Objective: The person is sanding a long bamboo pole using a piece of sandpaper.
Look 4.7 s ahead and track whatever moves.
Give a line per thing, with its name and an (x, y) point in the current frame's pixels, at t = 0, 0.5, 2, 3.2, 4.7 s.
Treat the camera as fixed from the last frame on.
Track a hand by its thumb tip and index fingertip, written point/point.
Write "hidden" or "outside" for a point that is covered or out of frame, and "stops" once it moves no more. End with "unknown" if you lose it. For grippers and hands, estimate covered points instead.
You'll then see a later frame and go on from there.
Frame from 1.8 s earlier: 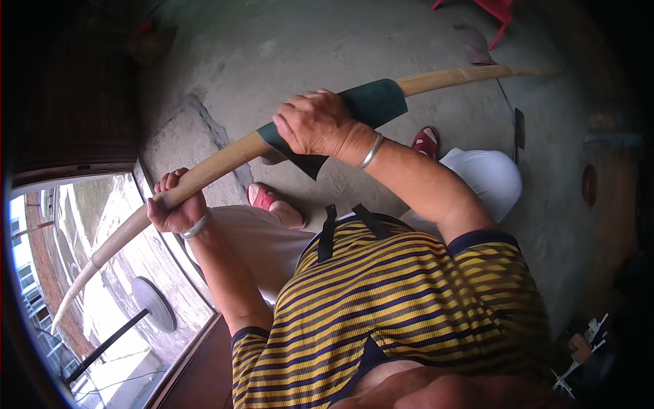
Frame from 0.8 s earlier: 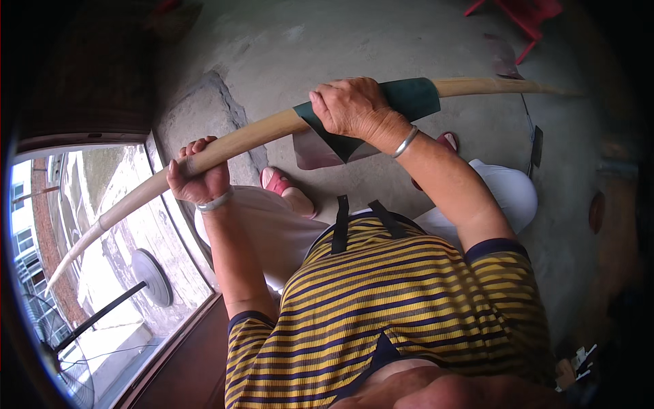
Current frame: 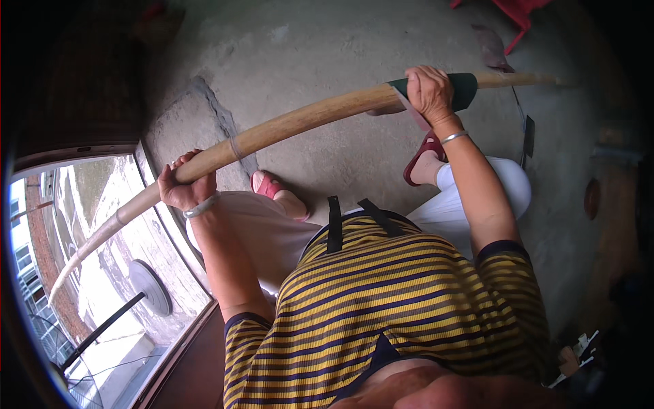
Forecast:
long bamboo pole: (317, 113) (319, 111) (318, 109) (265, 123) (297, 116)
green-backed sandpaper sheet: (429, 94) (446, 92) (418, 108) (355, 125) (357, 120)
left hand: (168, 166)/(175, 167) (173, 159)/(179, 161) (173, 158)/(180, 157) (210, 131)/(216, 130) (199, 141)/(207, 141)
right hand: (410, 72)/(412, 76) (428, 66)/(428, 70) (388, 60)/(398, 71) (327, 74)/(335, 77) (318, 84)/(331, 89)

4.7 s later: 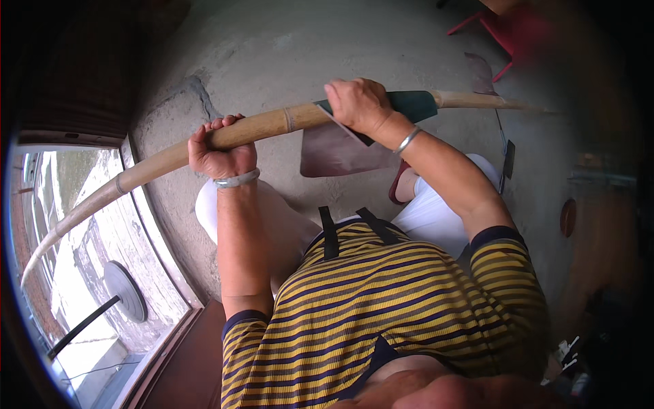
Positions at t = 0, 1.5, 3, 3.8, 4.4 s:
green-backed sandpaper sheet: (363, 128) (396, 111) (383, 113) (371, 123) (375, 105)
right hand: (330, 87)/(340, 94) (372, 141)/(355, 102) (375, 129)/(351, 108) (336, 132)/(327, 98) (325, 129)/(329, 95)

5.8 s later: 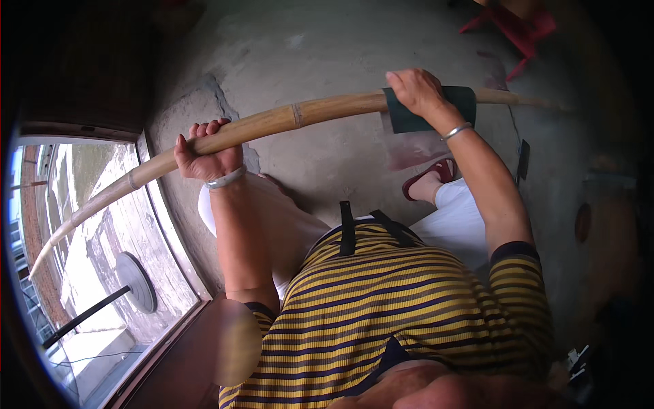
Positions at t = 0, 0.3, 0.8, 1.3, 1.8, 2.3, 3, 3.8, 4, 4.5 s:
long bamboo pole: (342, 105) (356, 106) (356, 104) (358, 103) (328, 111) (315, 110) (275, 115) (311, 117) (348, 104) (354, 105)
green-backed sandpaper sheet: (424, 115) (455, 113) (449, 111) (437, 109) (413, 113) (393, 105) (424, 113) (376, 118) (434, 112) (434, 113)
left hand: (180, 138)/(197, 134) (178, 142)/(195, 132) (177, 143)/(194, 129) (177, 139)/(194, 133) (170, 148)/(186, 142) (178, 142)/(190, 142) (210, 117)/(221, 118) (192, 140)/(204, 140) (193, 132)/(206, 132) (189, 135)/(201, 134)
right hand: (391, 72)/(398, 85) (431, 71)/(435, 85) (418, 69)/(425, 80) (410, 70)/(413, 81) (367, 84)/(374, 95) (346, 91)/(356, 98) (406, 73)/(404, 78) (338, 89)/(348, 98) (398, 74)/(404, 84) (407, 79)/(410, 91)

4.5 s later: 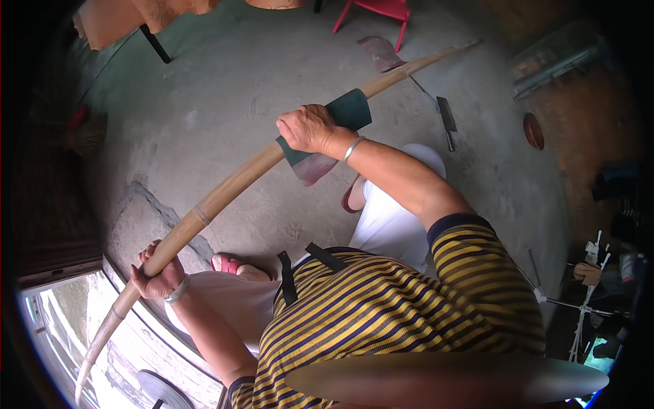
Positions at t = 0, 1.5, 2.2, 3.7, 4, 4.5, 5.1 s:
long bamboo pole: (245, 175) (197, 214) (196, 211) (208, 212) (210, 205) (213, 198) (215, 196)
green-backed sandpaper sheet: (322, 138) (261, 195) (297, 165) (314, 160) (314, 154) (309, 149) (309, 151)
left hand: (133, 266)/(141, 260) (168, 226)/(171, 227) (158, 237)/(166, 231) (159, 253)/(171, 243) (160, 246)/(170, 238) (161, 242)/(168, 237) (163, 240)/(168, 236)
right hand: (281, 122)/(291, 130) (236, 187)/(231, 167) (282, 149)/(269, 137) (299, 146)/(291, 133) (301, 139)/(294, 126) stops

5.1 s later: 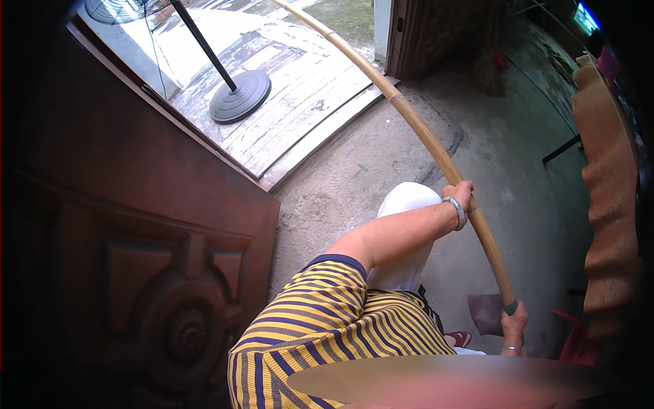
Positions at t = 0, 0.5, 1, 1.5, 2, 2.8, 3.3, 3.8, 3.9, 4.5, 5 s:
long bamboo pole: (486, 239) (487, 240) (481, 239) (480, 239) (481, 244) (484, 240) (486, 245) (489, 254) (489, 257) (497, 261) (493, 256)
green-backed sandpaper sheet: (495, 314) (495, 315) (490, 316) (489, 312) (491, 312) (504, 315) (504, 314) (508, 317) (501, 316) (508, 319) (511, 315)
left hand: (470, 185)/(468, 189) (469, 186)/(467, 189) (469, 185)/(465, 192) (469, 184)/(463, 191) (464, 182)/(457, 185) (468, 178)/(464, 184) (472, 171)/(469, 181) (459, 164)/(456, 170) (454, 160)/(453, 166) (459, 160)/(462, 172) (439, 135)/(438, 137)

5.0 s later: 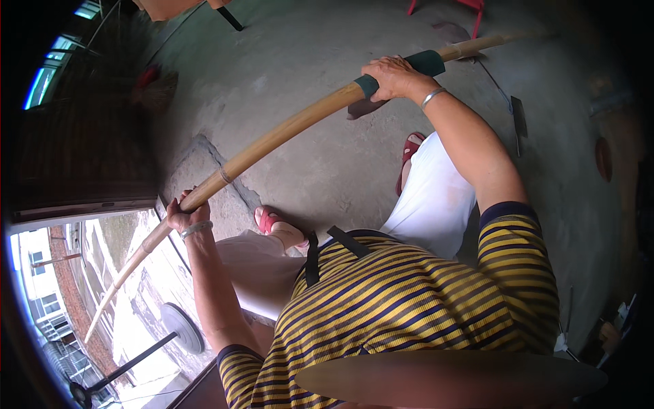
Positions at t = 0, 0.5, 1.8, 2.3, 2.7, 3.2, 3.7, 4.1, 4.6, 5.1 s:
long bamboo pole: (301, 121) (299, 123) (280, 135) (298, 126) (300, 130) (297, 134) (294, 134) (269, 148) (242, 165) (266, 145)
green-backed sandpaper sheet: (393, 80) (383, 91) (344, 99) (404, 74) (451, 62) (444, 63) (439, 65) (321, 118) (293, 136) (319, 122)
left hand: (175, 198)/(178, 197) (178, 197)/(182, 197) (197, 192)/(199, 192) (183, 198)/(186, 200) (182, 203)/(185, 205) (181, 205)/(183, 207) (180, 206)/(183, 207) (177, 205)/(184, 206) (179, 199)/(186, 200) (184, 192)/(188, 193)
right hand: (376, 94)/(373, 77) (353, 72)/(366, 81) (318, 90)/(327, 94) (380, 58)/(385, 64) (437, 47)/(436, 50) (426, 51)/(426, 54) (424, 47)/(422, 52) (304, 106)/(315, 110) (281, 129)/(282, 124) (340, 118)/(312, 100)

